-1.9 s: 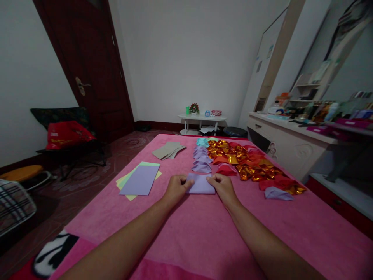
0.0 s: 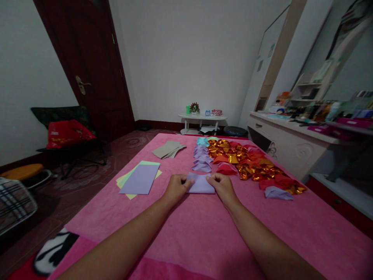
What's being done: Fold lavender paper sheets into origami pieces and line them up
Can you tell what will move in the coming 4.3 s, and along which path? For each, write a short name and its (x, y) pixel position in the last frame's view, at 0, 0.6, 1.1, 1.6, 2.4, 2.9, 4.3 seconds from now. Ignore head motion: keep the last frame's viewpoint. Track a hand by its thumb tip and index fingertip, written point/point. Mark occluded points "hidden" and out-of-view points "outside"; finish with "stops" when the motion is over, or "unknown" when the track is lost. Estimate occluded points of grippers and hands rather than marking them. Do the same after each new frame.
left hand: (194, 180)/(189, 188) (194, 180)/(187, 188) (193, 177)/(190, 185) (192, 176)/(189, 185) (194, 178)/(189, 186) (192, 176)/(190, 185) (190, 174)/(189, 182)
right hand: (207, 177)/(213, 184) (209, 176)/(212, 183) (212, 173)/(211, 179) (211, 174)/(211, 179) (212, 174)/(211, 178) stops

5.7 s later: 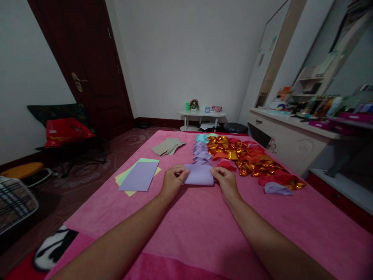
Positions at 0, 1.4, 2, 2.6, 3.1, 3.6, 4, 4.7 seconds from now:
left hand: (189, 171)/(187, 178) (188, 171)/(188, 178) (188, 169)/(190, 173) (189, 170)/(189, 174) (190, 171)/(189, 174) (189, 171)/(187, 169) (189, 172)/(189, 165) (190, 175)/(192, 173)

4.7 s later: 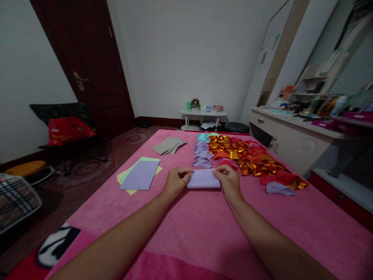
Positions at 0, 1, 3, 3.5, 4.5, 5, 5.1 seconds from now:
lavender paper sheet: (203, 179) (202, 185) (207, 185) (199, 186) (201, 168) (204, 163) (205, 164)
left hand: (191, 175)/(194, 173) (190, 180)/(194, 178) (195, 191)/(194, 181) (199, 186)/(195, 178) (194, 163)/(190, 167) (211, 172)/(210, 169) (209, 169)/(208, 169)
right hand: (214, 171)/(217, 172) (213, 179)/(212, 179) (186, 191)/(188, 172) (201, 181)/(201, 172) (205, 169)/(207, 177) (210, 166)/(210, 174) (209, 167)/(208, 174)

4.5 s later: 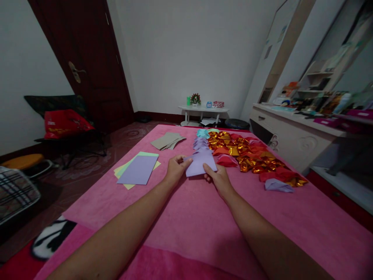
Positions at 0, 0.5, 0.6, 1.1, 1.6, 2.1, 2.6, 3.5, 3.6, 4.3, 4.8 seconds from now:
lavender paper sheet: (200, 163) (203, 159) (204, 159) (208, 158) (210, 156) (201, 160) (204, 168) (206, 168) (207, 169) (206, 172) (204, 174)
left hand: (193, 159)/(189, 162) (210, 168)/(209, 164) (208, 165)/(207, 164) (206, 164)/(201, 176) (202, 163)/(196, 177) (200, 162)/(199, 169) (204, 170)/(201, 174) (194, 162)/(197, 156) (196, 165)/(199, 158) (197, 168)/(200, 162) (197, 169)/(202, 164)
right hand: (204, 165)/(205, 172) (209, 162)/(209, 170) (208, 162)/(207, 170) (205, 162)/(208, 173) (215, 159)/(217, 174) (209, 163)/(214, 178) (212, 162)/(210, 162) (213, 162)/(213, 162) (212, 162)/(212, 162) (211, 163)/(209, 163) (207, 165)/(206, 165)

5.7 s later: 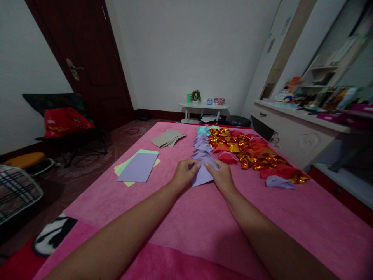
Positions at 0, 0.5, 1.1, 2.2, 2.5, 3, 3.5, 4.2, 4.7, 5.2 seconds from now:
lavender paper sheet: (203, 173) (205, 166) (208, 163) (205, 165) (206, 168) (200, 155) (204, 161) (197, 191) stops
left hand: (201, 165)/(203, 165) (191, 156)/(189, 165) (197, 157)/(199, 162) (192, 163)/(189, 155) (199, 161)/(202, 167) (193, 164)/(201, 161) (197, 165)/(199, 158) (192, 197)/(200, 196) (187, 208)/(192, 209) (186, 201)/(181, 206)
right hand: (207, 163)/(205, 164) (215, 159)/(213, 164) (220, 156)/(217, 161) (217, 158)/(220, 169) (217, 158)/(215, 167) (211, 163)/(214, 148) (219, 166)/(211, 158) (212, 204)/(200, 203) (219, 206)/(209, 205) (213, 198)/(217, 205)

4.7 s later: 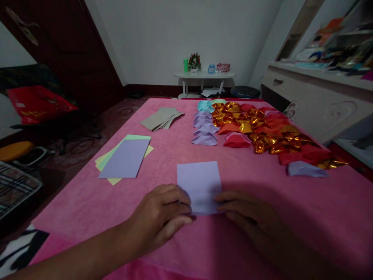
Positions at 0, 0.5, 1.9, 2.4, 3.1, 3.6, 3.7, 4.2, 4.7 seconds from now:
lavender paper sheet: (200, 187) (200, 187) (200, 139) (201, 143) (204, 144) (207, 151) (207, 149) (207, 148) (203, 153)
left hand: (188, 217)/(195, 216) (187, 204)/(180, 212) (204, 160)/(200, 148) (201, 161)/(199, 155) (194, 153)/(196, 155) (194, 152)/(193, 157) (195, 153)/(193, 156) (195, 153)/(191, 158) (193, 158)/(190, 160)
right hand: (231, 212)/(217, 212) (222, 199)/(227, 209) (217, 152)/(226, 141) (214, 159)/(216, 151) (221, 153)/(220, 160) (222, 152)/(226, 158) (221, 152)/(225, 157) (220, 154)/(227, 159) (216, 160)/(225, 157)

